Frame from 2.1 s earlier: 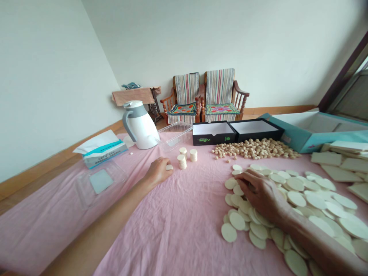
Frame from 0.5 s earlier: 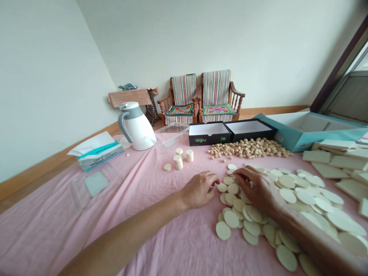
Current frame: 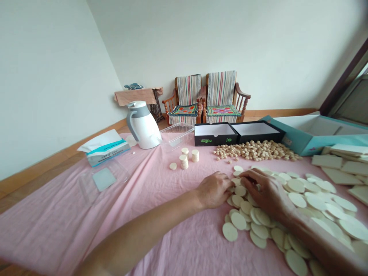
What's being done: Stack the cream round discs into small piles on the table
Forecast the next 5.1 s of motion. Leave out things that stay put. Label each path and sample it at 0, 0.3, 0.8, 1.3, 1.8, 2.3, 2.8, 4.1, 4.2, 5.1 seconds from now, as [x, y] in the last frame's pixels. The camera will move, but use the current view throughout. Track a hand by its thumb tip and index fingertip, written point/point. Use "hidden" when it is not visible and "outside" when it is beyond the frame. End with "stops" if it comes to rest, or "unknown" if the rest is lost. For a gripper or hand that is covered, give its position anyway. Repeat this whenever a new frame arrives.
cream round disc: [231, 189] [223, 190] [211, 191] [191, 146] [172, 162] [174, 164] [174, 164] hidden hidden hidden
cream round disc: [230, 232] [230, 232] [230, 232] [230, 232] [230, 232] [230, 232] [230, 231] [171, 162] stops
left hand: [231, 193]/[236, 192] [226, 195]/[233, 189] [210, 196]/[215, 192] [193, 147]/[193, 145] [173, 164]/[173, 162] [175, 165]/[174, 158] [236, 249]/[228, 221] [178, 163]/[169, 164] [179, 163]/[170, 165] [175, 170]/[176, 163]

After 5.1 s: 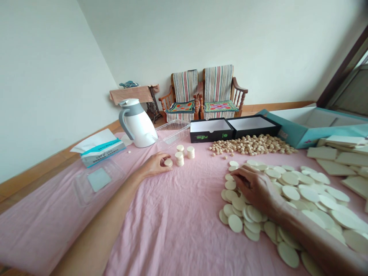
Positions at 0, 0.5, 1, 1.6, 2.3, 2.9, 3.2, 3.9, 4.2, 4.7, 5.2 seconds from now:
cream round disc: [225, 195] [225, 195] [221, 196] [160, 160] [159, 166] [166, 159] [167, 161] stops
left hand: [170, 167]/[170, 160] [220, 196]/[232, 195] [220, 203]/[228, 199] [163, 159]/[163, 155] [162, 169]/[158, 168] [166, 163]/[171, 157] [168, 164]/[171, 154] [169, 166]/[172, 154] [170, 166]/[173, 155] [171, 167]/[173, 161] [170, 167]/[172, 162]

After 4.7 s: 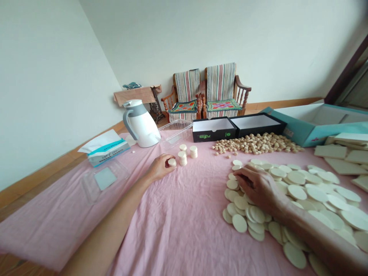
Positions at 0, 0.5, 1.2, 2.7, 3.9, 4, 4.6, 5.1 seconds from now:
cream round disc: hidden hidden hidden [233, 206] [172, 160] stops
cream round disc: hidden hidden hidden hidden hidden hidden [233, 183] [201, 169]
left hand: [174, 166]/[176, 161] [173, 167]/[175, 162] [173, 167]/[173, 161] [246, 214]/[250, 203] [173, 160]/[167, 158] [170, 155]/[165, 154] [230, 188]/[237, 185] [199, 174]/[208, 165]

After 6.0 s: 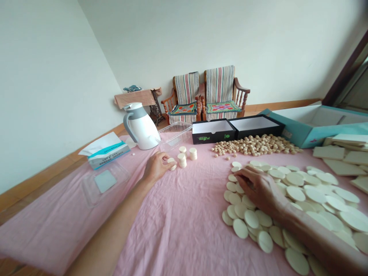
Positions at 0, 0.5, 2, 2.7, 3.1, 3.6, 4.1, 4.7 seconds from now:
left hand: [175, 162]/[169, 159] [225, 208]/[229, 196] [176, 158]/[175, 155] [173, 162]/[172, 154] [171, 163]/[174, 156] [174, 162]/[173, 155] [172, 162]/[172, 151] [175, 167]/[174, 152]

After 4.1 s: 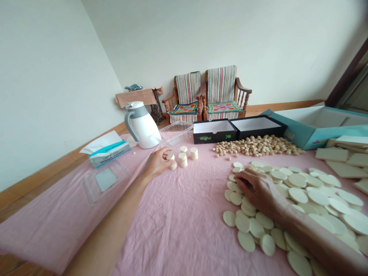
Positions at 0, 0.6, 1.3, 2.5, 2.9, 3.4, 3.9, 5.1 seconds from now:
cream round disc: [229, 219] [229, 219] [229, 219] [229, 221] [188, 161] [170, 158] stops
left hand: [173, 161]/[173, 150] [176, 167]/[175, 152] [178, 168]/[174, 151] [236, 235]/[243, 221] [191, 166]/[195, 158] [171, 158]/[170, 154] [176, 157]/[176, 152] [198, 192]/[206, 187]
right hand: [238, 179]/[235, 182] [238, 180]/[236, 183] [238, 180]/[236, 184] [241, 176]/[237, 177] [240, 178]/[236, 178] [240, 178]/[236, 178] [241, 178]/[236, 178] [236, 189]/[236, 189]

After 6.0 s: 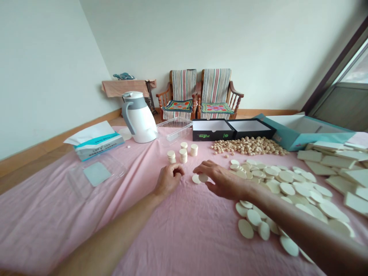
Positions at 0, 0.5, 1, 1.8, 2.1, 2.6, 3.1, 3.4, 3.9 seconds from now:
cream round disc: [196, 179] [196, 181] [194, 164] [193, 163] [193, 163] [193, 163] [193, 163] hidden hidden
cream round disc: [203, 178] [196, 178] [195, 161] [197, 161] [197, 161] [197, 161] [197, 161] hidden hidden
cream round disc: hidden hidden hidden [233, 167] [227, 164] [217, 173] [203, 159] [196, 161] [193, 161]
right hand: [211, 182]/[195, 177] [204, 183]/[189, 173] [196, 163]/[193, 158] [240, 167]/[232, 165] [231, 166]/[227, 169] [221, 177]/[216, 170] [205, 161]/[203, 159] [199, 164]/[197, 161] [195, 162]/[194, 158]

